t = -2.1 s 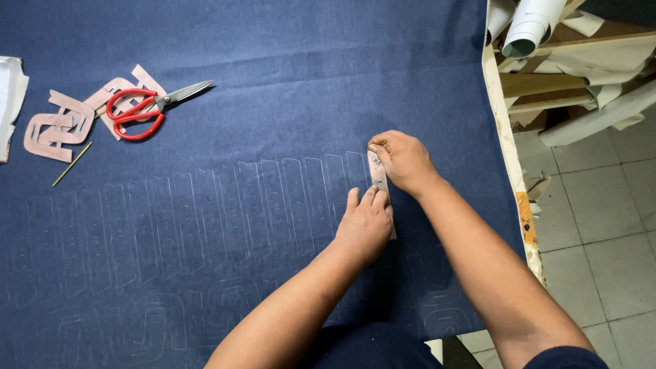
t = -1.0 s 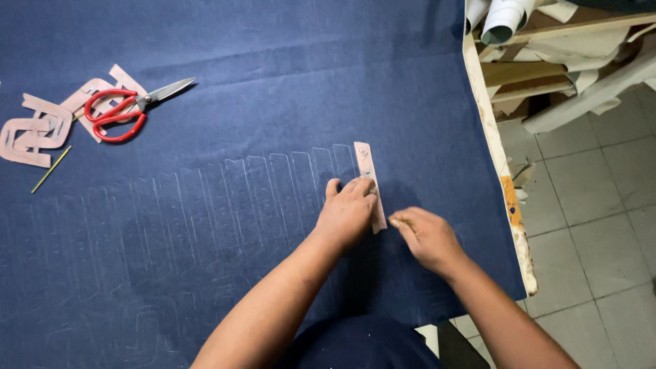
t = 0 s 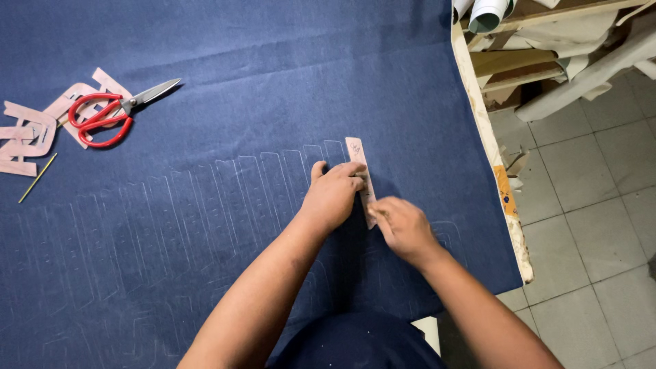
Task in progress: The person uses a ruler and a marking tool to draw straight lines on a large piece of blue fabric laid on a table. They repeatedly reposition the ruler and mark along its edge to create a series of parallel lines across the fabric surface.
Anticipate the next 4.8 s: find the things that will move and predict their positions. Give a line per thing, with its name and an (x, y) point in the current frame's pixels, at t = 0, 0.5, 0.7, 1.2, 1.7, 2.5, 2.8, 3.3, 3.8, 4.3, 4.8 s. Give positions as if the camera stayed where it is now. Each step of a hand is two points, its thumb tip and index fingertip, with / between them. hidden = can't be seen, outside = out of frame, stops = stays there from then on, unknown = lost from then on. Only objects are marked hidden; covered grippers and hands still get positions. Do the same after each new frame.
thin marking pen: (373, 211) (388, 194) (377, 197) (385, 177) (383, 169) hidden hidden hidden hidden hidden hidden
white roll of material: (427, 333) (427, 333) (427, 333) (427, 333) (427, 333) (427, 333) (427, 333) (427, 333) (424, 348) outside outside
black square stool: (456, 343) (456, 343) (456, 343) (456, 343) (456, 343) (456, 343) (456, 343) (456, 343) (430, 362) outside outside
left hand: (350, 190)/(363, 189) (361, 201)/(360, 186) (359, 203)/(358, 191) (359, 204)/(357, 194) (360, 206)/(355, 191) (337, 203)/(343, 177) (349, 241)/(349, 203) (345, 241)/(343, 201) (341, 243)/(339, 202) (341, 242)/(339, 203) (351, 245)/(350, 205)
right hand: (374, 212)/(371, 207) (386, 193)/(383, 189) (378, 195)/(376, 192) (380, 178)/(376, 175) (377, 167)/(374, 163) (501, 252)/(501, 241) (463, 297)/(463, 292) (427, 248)/(426, 237) (404, 290)/(425, 284) (428, 326)/(453, 330) (508, 299)/(517, 297)

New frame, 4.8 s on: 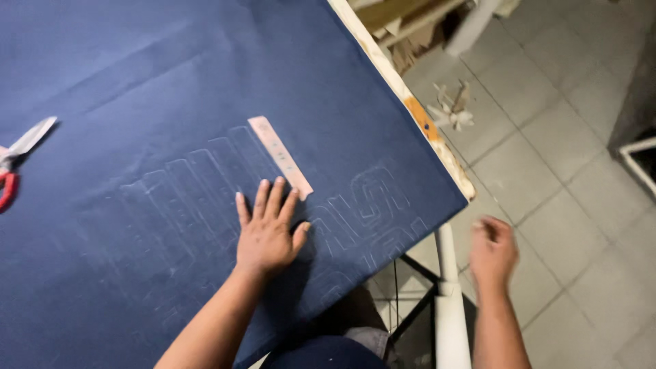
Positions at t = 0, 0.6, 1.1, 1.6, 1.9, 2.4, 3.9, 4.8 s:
pink ruler template strip: (280, 157) (297, 152) (302, 147) (300, 148) (300, 148) (300, 148) (302, 145) (298, 138)
thin marking pen: hidden (335, 162) (334, 165) (336, 164) (336, 165) (337, 166) (305, 141) (279, 106)
left hand: (307, 225)/(293, 188) (311, 190)/(290, 164) (299, 181)/(299, 161) (303, 176)/(300, 158) (317, 183)/(303, 157) (302, 180)/(303, 158) (331, 179)/(311, 158) (331, 176)/(320, 165)
right hand: (474, 222)/(482, 218) (332, 177)/(320, 154) (332, 181)/(314, 153) (335, 182)/(319, 153) (335, 182)/(318, 153) (334, 183)/(318, 154) (302, 149)/(306, 152) (277, 104)/(276, 104)

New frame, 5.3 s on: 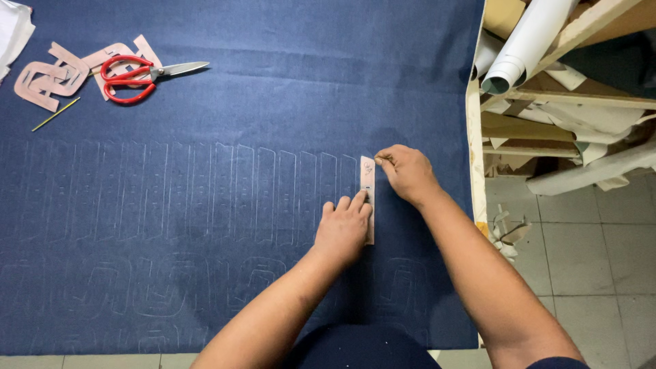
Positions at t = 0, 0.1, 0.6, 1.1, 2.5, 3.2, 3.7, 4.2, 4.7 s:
thin marking pen: (379, 158) (381, 168) (385, 242) (372, 251) (387, 217) (386, 201) (382, 187) (397, 221) (391, 226)
left hand: (363, 230)/(366, 208) (360, 233)/(365, 200) (358, 224)/(362, 204) (360, 226)/(363, 206) (359, 221)/(363, 202) (358, 225)/(360, 206) (358, 224)/(359, 204) (362, 239)/(364, 197) (361, 215)/(376, 197)
right hand: (378, 158)/(377, 157) (378, 171)/(379, 168) (386, 244)/(382, 238) (374, 253)/(368, 246) (382, 218)/(381, 212) (379, 200)/(375, 197) (378, 184)/(376, 182) (393, 230)/(391, 211) (383, 241)/(387, 210)

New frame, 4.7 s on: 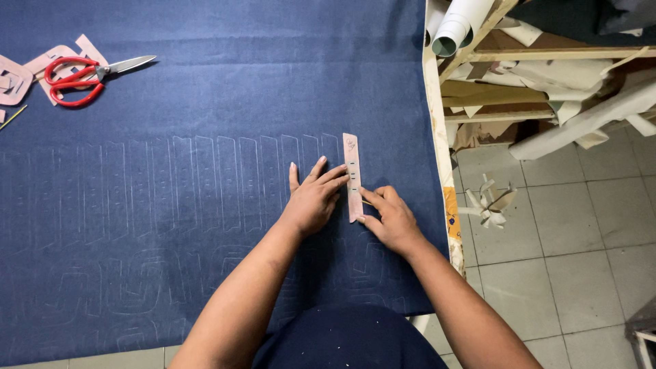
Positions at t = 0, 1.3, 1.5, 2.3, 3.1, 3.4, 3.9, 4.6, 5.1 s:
thin marking pen: (368, 203) (370, 170) (360, 161) (351, 130) (366, 152) (378, 222) (374, 222) (361, 192) (379, 201)
left hand: (337, 196)/(349, 176) (349, 212)/(353, 197) (361, 216)/(357, 205) (364, 204)/(361, 195) (356, 218)/(358, 190) (356, 212)/(358, 186) (351, 217)/(354, 185) (345, 185)/(354, 182) (354, 206)/(349, 187)
right hand: (361, 219)/(362, 188) (373, 177)/(371, 172) (360, 163)/(360, 159) (350, 130)/(351, 129) (368, 153)/(368, 149) (381, 223)/(377, 218) (372, 224)/(369, 219) (359, 192)/(357, 186) (370, 201)/(367, 197)

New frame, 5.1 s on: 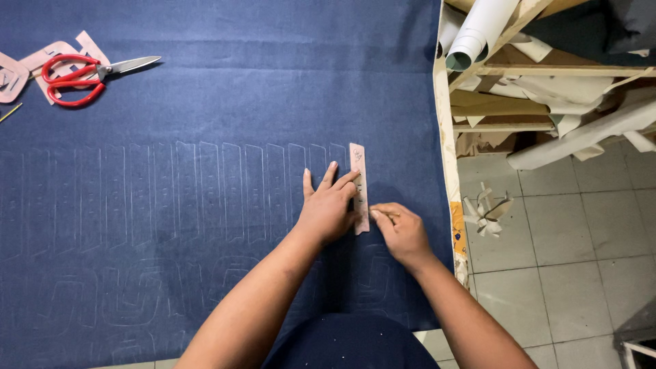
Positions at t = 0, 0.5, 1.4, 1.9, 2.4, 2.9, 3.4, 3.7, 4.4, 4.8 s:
thin marking pen: (383, 212) (380, 194) (372, 175) (377, 154) (374, 199) (404, 226) (387, 217) stops
left hand: (358, 216)/(353, 196) (358, 218)/(350, 203) (358, 220)/(351, 207) (358, 221)/(362, 184) (358, 220)/(360, 183) (353, 217)/(348, 177) (353, 204)/(363, 180) (347, 197)/(363, 179) (364, 219)/(364, 182) (360, 206)/(367, 180)
right hand: (375, 211)/(371, 207) (375, 194)/(371, 190) (368, 176)/(366, 173) (372, 151)/(371, 146) (372, 200)/(372, 197) (406, 231)/(398, 218) (381, 230)/(381, 199) stops

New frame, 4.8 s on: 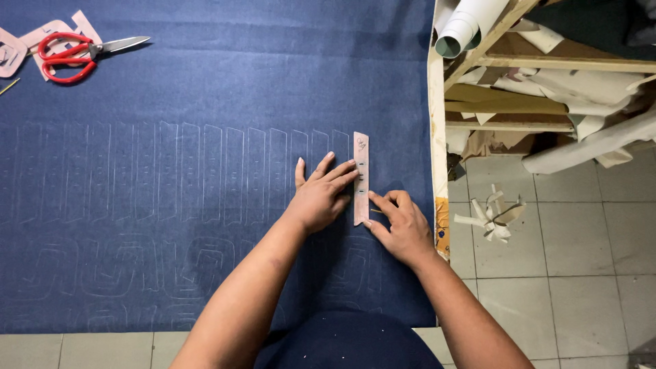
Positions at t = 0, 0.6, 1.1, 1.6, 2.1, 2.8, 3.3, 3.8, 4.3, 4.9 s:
thin marking pen: (376, 211) (377, 214) (381, 168) (365, 162) (367, 129) (378, 181) (384, 231) (368, 233) (367, 199) (382, 198)
left hand: (349, 197)/(358, 171) (357, 217)/(360, 175) (372, 214)/(362, 185) (369, 214)/(369, 196) (366, 206)/(365, 197) (359, 218)/(362, 195) (357, 202)/(362, 178) (357, 207)/(363, 179) (354, 184)/(363, 178) (362, 204)/(360, 179)
right hand: (367, 223)/(371, 193) (369, 226)/(372, 196) (379, 169)/(379, 165) (360, 165)/(362, 163) (365, 126)/(365, 125) (378, 181)/(379, 178) (385, 232)/(383, 228) (369, 234)/(367, 229) (366, 202)/(364, 195) (380, 197)/(379, 193)

